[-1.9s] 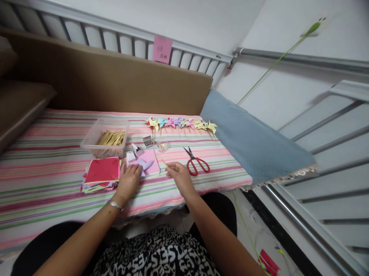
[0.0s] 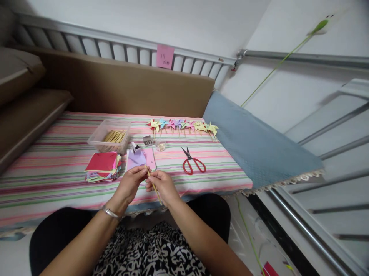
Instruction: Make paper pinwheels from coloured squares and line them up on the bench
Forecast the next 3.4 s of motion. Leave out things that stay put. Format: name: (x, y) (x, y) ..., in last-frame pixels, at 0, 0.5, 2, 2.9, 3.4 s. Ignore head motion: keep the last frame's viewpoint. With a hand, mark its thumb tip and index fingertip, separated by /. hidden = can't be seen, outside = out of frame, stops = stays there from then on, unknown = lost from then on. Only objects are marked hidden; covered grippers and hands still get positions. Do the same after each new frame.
red-handled scissors: (191, 162) (191, 160) (173, 170) (178, 168) (178, 167)
thin wooden stick: (155, 188) (150, 192) (156, 157) (168, 153) (167, 153)
left hand: (149, 169)/(149, 169) (144, 169)/(143, 170) (157, 157)/(155, 160) (169, 154)/(166, 156) (168, 154)/(166, 156)
right hand: (148, 175)/(148, 177) (190, 167)/(191, 162) (165, 173)/(163, 169) (171, 168)/(170, 169) (171, 167)/(169, 167)

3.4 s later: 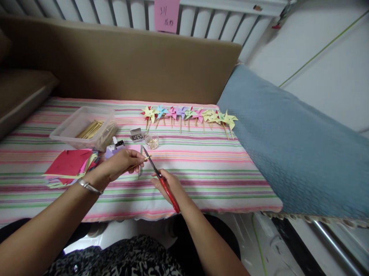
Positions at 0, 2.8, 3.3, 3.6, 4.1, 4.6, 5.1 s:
red-handled scissors: (162, 180) hidden (182, 155) (184, 158) stops
thin wooden stick: (147, 159) hidden hidden hidden (184, 135) (178, 138) (174, 139)
left hand: (148, 161)/(145, 164) (143, 140)/(141, 141) (142, 127)/(141, 130) (168, 114)/(167, 121) (164, 123)/(161, 123) (151, 121)/(148, 122) (150, 120)/(148, 120)

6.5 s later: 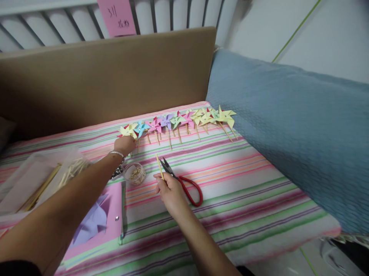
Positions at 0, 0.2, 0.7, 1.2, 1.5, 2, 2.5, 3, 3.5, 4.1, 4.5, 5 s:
purple paper pinwheel: (92, 220) (92, 220) (92, 220) (92, 220) (92, 220) (92, 220) (87, 219) (85, 237) (95, 231) (95, 236) (104, 235) (106, 232)
thin wooden stick: (160, 168) (160, 168) (160, 168) (160, 167) (159, 170) (136, 207) (130, 214) hidden hidden hidden hidden hidden
left hand: (135, 142)/(133, 142) (136, 141)/(133, 143) (137, 141)/(134, 141) (130, 153)/(131, 151) (124, 176)/(124, 173) (73, 232)/(70, 224) (71, 220)/(69, 224) (61, 251)/(62, 244) (80, 251)/(78, 254) (93, 241)/(91, 228) (98, 246)/(103, 233) (103, 244)/(110, 229)
right hand: (158, 177)/(153, 179) (158, 178)/(153, 179) (158, 178)/(153, 178) (158, 177)/(153, 178) (156, 179)/(152, 182) (144, 208)/(142, 199) (136, 209)/(130, 208) (116, 241)/(111, 229) (108, 259)/(95, 256) (105, 266)/(97, 270) (108, 252)/(104, 254) (115, 239)/(115, 242)

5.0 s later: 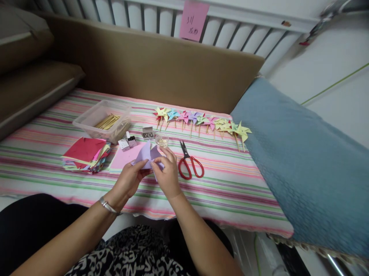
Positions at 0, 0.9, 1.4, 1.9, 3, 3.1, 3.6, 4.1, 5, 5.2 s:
purple paper pinwheel: (148, 157) (154, 171) (155, 168) (138, 160) (147, 165) (147, 165) (155, 177) (157, 178) (157, 164) (151, 159)
left hand: (149, 159)/(150, 157) (154, 169)/(154, 167) (154, 168)/(153, 166) (139, 160)/(139, 157) (153, 167)/(153, 163) (153, 167)/(154, 163) (155, 179)/(156, 178) (155, 180)/(157, 179) (158, 164)/(157, 163) (151, 160)/(150, 160)
right hand: (153, 162)/(153, 163) (155, 168)/(159, 157) (157, 164)/(159, 156) (151, 171)/(147, 169) (153, 166)/(154, 167) (153, 166)/(154, 167) (157, 177)/(153, 158) (157, 179)/(152, 160) (159, 163)/(163, 152) (164, 160)/(167, 148)

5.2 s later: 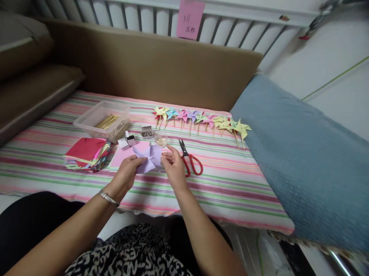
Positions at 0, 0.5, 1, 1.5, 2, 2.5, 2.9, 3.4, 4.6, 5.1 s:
purple paper pinwheel: (149, 157) (145, 157) (149, 160) (149, 162) (153, 170) (156, 167) (151, 163) (139, 157) (146, 163) (130, 152)
left hand: (149, 158)/(148, 158) (145, 159)/(144, 159) (153, 162)/(151, 161) (154, 164)/(154, 163) (152, 173)/(152, 172) (154, 164)/(152, 156) (153, 161)/(152, 159) (141, 155)/(140, 153) (152, 161)/(152, 161) (134, 153)/(132, 149)
right hand: (162, 157)/(165, 146) (150, 167)/(146, 167) (153, 164)/(153, 166) (155, 165)/(155, 166) (157, 171)/(154, 155) (158, 166)/(156, 151) (153, 161)/(157, 148) (154, 164)/(147, 159) (154, 163)/(153, 165) (164, 155)/(164, 154)

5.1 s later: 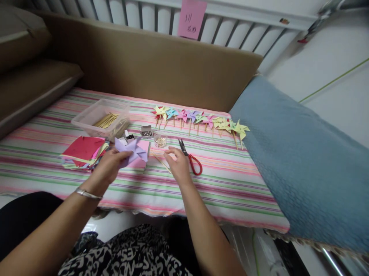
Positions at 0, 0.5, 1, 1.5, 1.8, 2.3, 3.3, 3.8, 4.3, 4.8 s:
purple paper pinwheel: (130, 152) (101, 148) (111, 152) (125, 155) (135, 157) (130, 157) (127, 158) stops
left hand: (134, 153)/(132, 149) (102, 152)/(103, 149) (111, 155)/(111, 152) (127, 156)/(126, 152) (136, 159)/(136, 156) (131, 159)/(129, 158) (128, 159)/(125, 156) unknown
right hand: (164, 155)/(164, 154) (147, 161)/(143, 160) (144, 160)/(142, 161) (150, 158)/(150, 161) (154, 158)/(152, 161) (157, 166)/(153, 166) (160, 166)/(155, 167) (161, 162)/(156, 163) (159, 164)/(155, 165) (160, 163)/(156, 162)

